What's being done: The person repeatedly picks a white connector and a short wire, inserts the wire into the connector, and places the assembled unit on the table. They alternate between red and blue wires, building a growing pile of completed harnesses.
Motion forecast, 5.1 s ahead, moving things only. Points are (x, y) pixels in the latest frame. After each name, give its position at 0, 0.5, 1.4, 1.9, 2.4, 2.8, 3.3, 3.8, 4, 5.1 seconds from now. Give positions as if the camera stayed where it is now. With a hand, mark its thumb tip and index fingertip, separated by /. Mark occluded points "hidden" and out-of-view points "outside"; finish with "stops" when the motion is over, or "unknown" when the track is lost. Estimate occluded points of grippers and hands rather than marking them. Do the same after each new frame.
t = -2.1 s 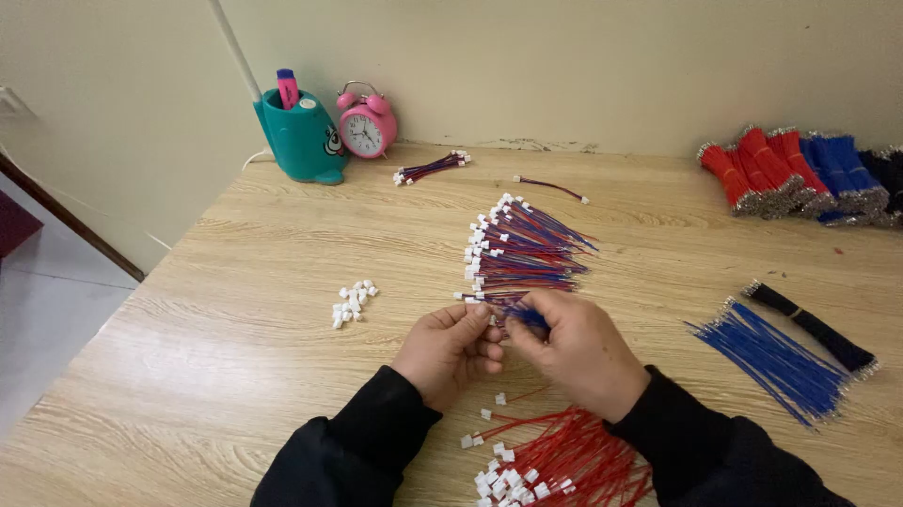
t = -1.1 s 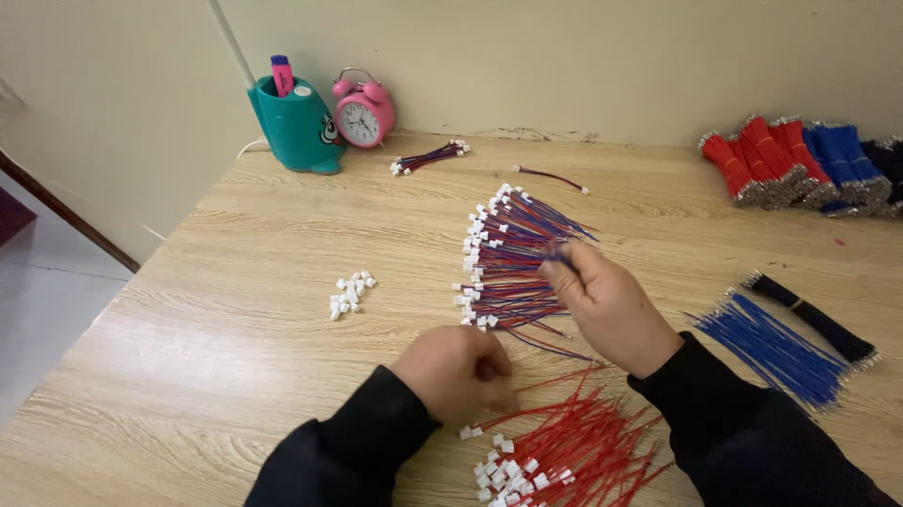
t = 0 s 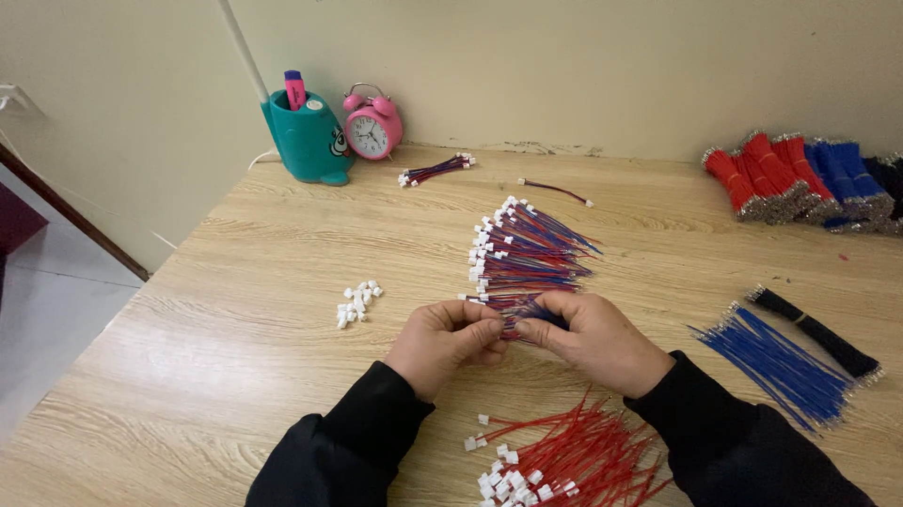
bunch of blue wires: (545, 315) (549, 313) (544, 316) (536, 314) (574, 252) (537, 291) (535, 303) (535, 318) stops
red wire with white connector: (511, 332) (512, 327) (513, 330) (511, 321) (526, 342) (526, 342) hidden hidden hidden hidden
red wire with white connector: (521, 422) (521, 422) (521, 422) (521, 422) (521, 422) (529, 421) (536, 367) (537, 357) (537, 353) (509, 325)
left hand: (502, 325)/(499, 321) (490, 319)/(493, 307) (492, 319)/(493, 308) (496, 320)/(493, 308) (485, 436)/(494, 394) (486, 427)/(482, 417) (493, 352)/(504, 338) (501, 325)/(503, 320) (502, 325)/(503, 320) (493, 319)/(494, 303)
right hand: (519, 318)/(518, 321) (522, 325)/(524, 322) (521, 325)/(524, 327) (512, 315)/(512, 330) (561, 266)/(562, 275) (526, 303)/(540, 322) (513, 307)/(507, 319) (510, 323)/(508, 334) (511, 320)/(509, 321) (521, 322)/(526, 328)

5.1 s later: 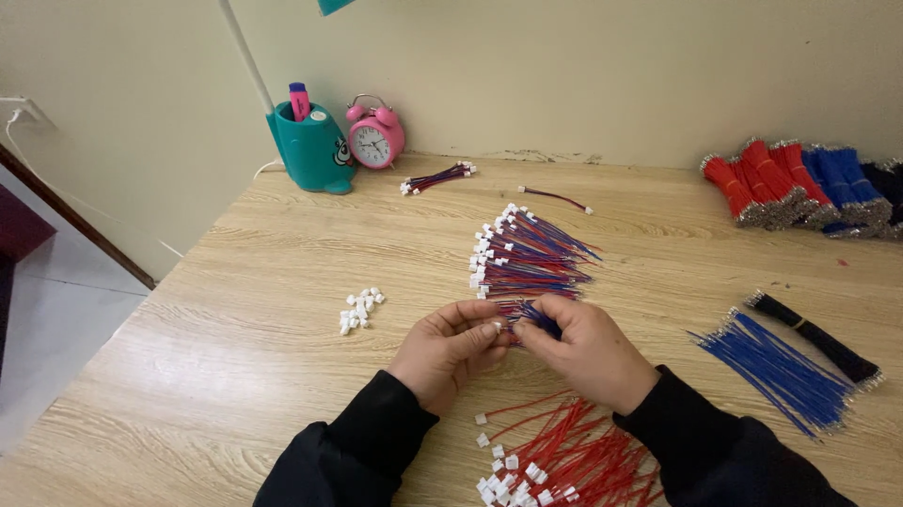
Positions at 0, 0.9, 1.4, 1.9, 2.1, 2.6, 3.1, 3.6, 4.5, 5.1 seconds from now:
bunch of blue wires: (540, 320) (570, 272) (522, 316) (516, 325) (534, 325) (541, 319) (539, 322) (536, 322) (534, 323) (556, 288)
red wire with white connector: (511, 331) (528, 346) hidden hidden hidden hidden hidden hidden hidden hidden
red wire with white connector: (522, 406) (522, 406) (493, 365) (507, 344) (506, 342) (509, 332) (508, 331) (508, 332) (509, 328) (515, 314)
left hand: (495, 326)/(496, 310) (496, 367)/(504, 336) (475, 377)/(484, 379) (501, 336)/(500, 326) (502, 334)/(500, 327) (492, 328)/(495, 316) (491, 330)/(493, 314) (494, 331)/(494, 316) (501, 330)/(500, 315) (493, 322)/(493, 308)
right hand: (523, 328)/(527, 334) (554, 280)/(542, 288) (518, 322)/(527, 337) (513, 325)/(511, 338) (509, 330)/(510, 332) (515, 327)/(515, 323) (517, 330)/(517, 329) (513, 330)/(520, 333) (515, 328)/(514, 330) (544, 297)/(537, 308)

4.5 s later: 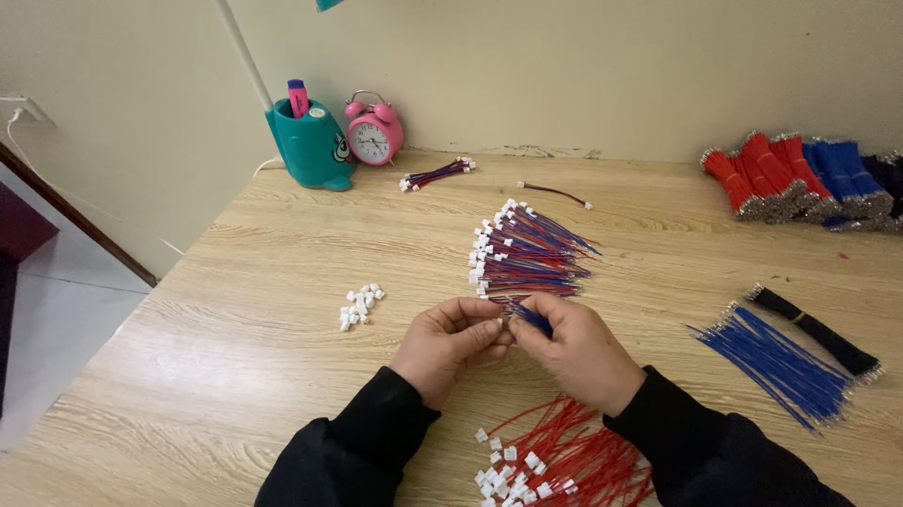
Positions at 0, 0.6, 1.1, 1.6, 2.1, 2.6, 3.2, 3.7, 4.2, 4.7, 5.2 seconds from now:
bunch of blue wires: (533, 317) (555, 282) (511, 334) (524, 323) (533, 321) (530, 322) (535, 317) (549, 324) stops
red wire with white connector: (506, 321) (515, 304) hidden hidden hidden hidden hidden hidden hidden hidden hidden
red wire with white connector: (518, 415) (518, 415) (522, 411) (522, 343) (536, 361) (538, 364) (543, 367) (514, 336) stops
left hand: (500, 324)/(499, 310) (493, 316)/(492, 303) (488, 436)/(489, 420) (509, 331)/(507, 317) (509, 331)/(507, 323) (513, 334)/(510, 328) (506, 330)/(508, 323) (498, 330)/(506, 314) (498, 331)/(502, 308) (504, 330)/(504, 311) (507, 329)/(505, 310)
right hand: (514, 323)/(514, 325) (543, 292)/(536, 303) (512, 340)/(515, 352) (527, 333)/(525, 343) (523, 334)/(519, 336) (520, 331)/(521, 339) (524, 327)/(521, 329) (525, 335)/(526, 334) stops

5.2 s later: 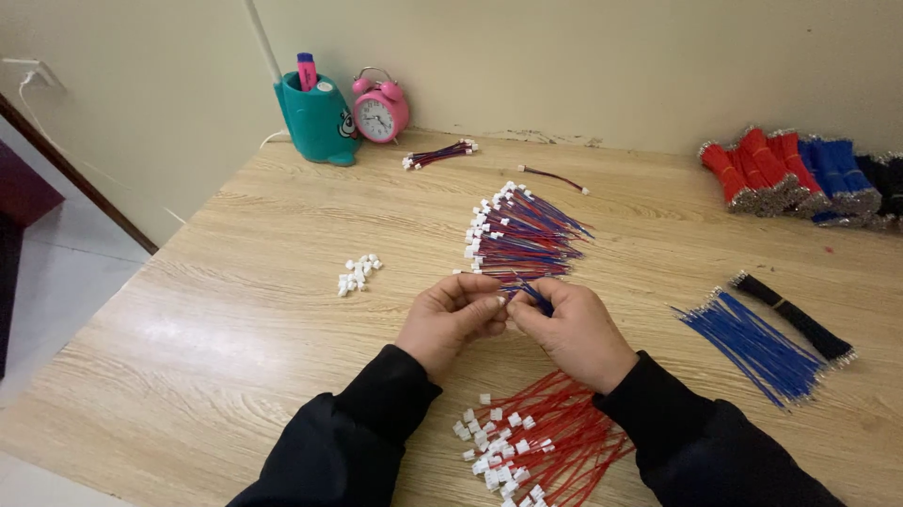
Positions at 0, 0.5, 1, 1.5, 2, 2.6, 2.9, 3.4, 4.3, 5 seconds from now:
bunch of blue wires: (538, 299) (572, 252) (532, 278) (509, 295) (511, 308) (539, 304) (536, 305) (535, 304) (532, 306) (527, 303)
red wire with white connector: (506, 304) (508, 282) hidden hidden hidden hidden hidden hidden hidden hidden
red wire with white connector: (519, 397) (519, 397) (523, 395) (502, 318) (507, 325) (501, 312) (501, 311) (501, 311) (502, 311) (505, 303)
left hand: (498, 303)/(497, 285) (473, 284)/(470, 272) (494, 401)/(495, 384) (486, 328)/(493, 313) (499, 311)/(497, 307) (484, 302)/(490, 293) (485, 302)/(490, 292) (486, 302)/(491, 292) (486, 301)/(490, 291) (496, 302)/(494, 289)
right hand: (513, 307)/(513, 308) (558, 254)/(547, 273) (531, 282)/(525, 291) (520, 304)/(514, 316) (513, 308)/(510, 319) (516, 313)/(515, 309) (516, 317)/(516, 311) (513, 317)/(515, 312) (514, 307)/(517, 320) (504, 303)/(503, 313)

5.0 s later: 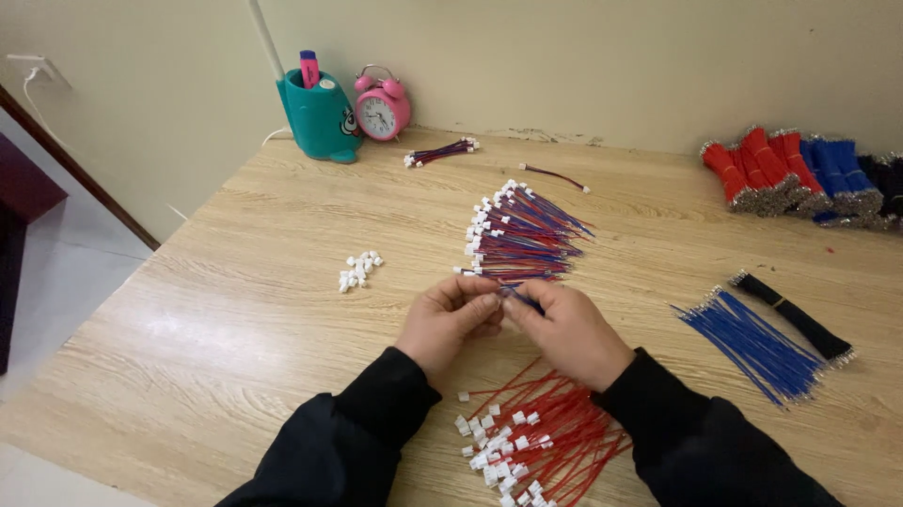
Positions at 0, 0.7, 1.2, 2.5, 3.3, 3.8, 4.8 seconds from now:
bunch of blue wires: (526, 300) (515, 300) (504, 304) (529, 303) (530, 305) (523, 292) (515, 325)
red wire with white connector: (502, 389) (505, 381) (516, 369) (498, 311) (500, 312) (505, 298) hidden
left hand: (495, 299)/(494, 286) (466, 384)/(466, 374) (476, 372)/(475, 359) (480, 303)/(489, 298) (482, 303)/(493, 297) (490, 298)/(497, 291) (499, 355)/(496, 348)
right hand: (504, 301)/(502, 310) (517, 298)/(514, 303) (510, 308)/(505, 313) (508, 308)/(507, 308) (509, 308)/(513, 308) (512, 295)/(508, 297) (515, 335)/(510, 327)

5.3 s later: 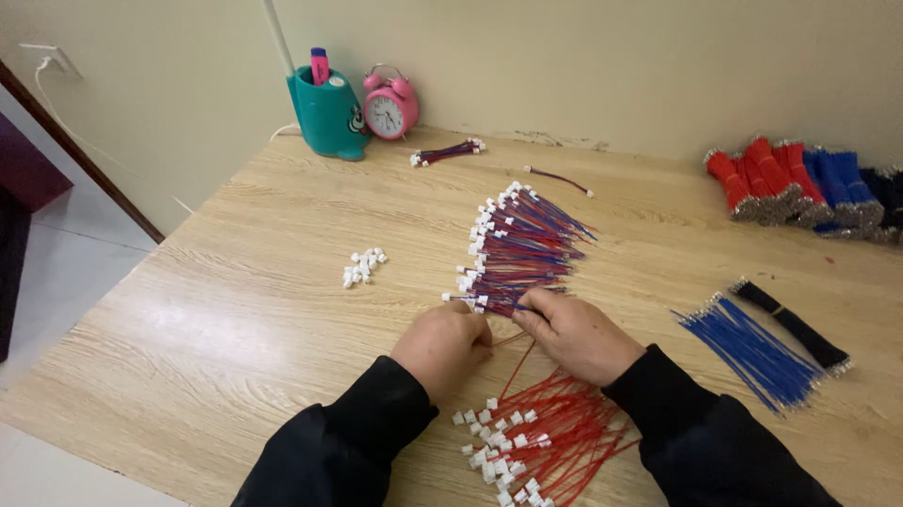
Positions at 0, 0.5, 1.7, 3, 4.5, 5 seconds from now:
bunch of blue wires: (523, 307) (526, 292) (539, 301) (534, 305) (516, 376) (548, 295)
pile of red wires with white connectors: (540, 431) (540, 431) (540, 431) (540, 431) (522, 375) (525, 365)
pile of red and blue wire harnesses: (525, 246) (525, 246) (525, 246) (525, 246) (523, 237) (520, 229)
red wire with white connector: (508, 339) (507, 328) (502, 311) (504, 310) hidden hidden
left hand: (488, 351)/(485, 343) (475, 334)/(468, 328) (484, 304)/(493, 294) (492, 306)/(496, 291) (523, 298)/(523, 297) (505, 322)/(506, 305)
right hand: (517, 315)/(517, 319) (525, 301)/(522, 307) (519, 310)/(518, 308) (511, 316)/(514, 318) (502, 414)/(504, 363) (551, 304)/(538, 303)

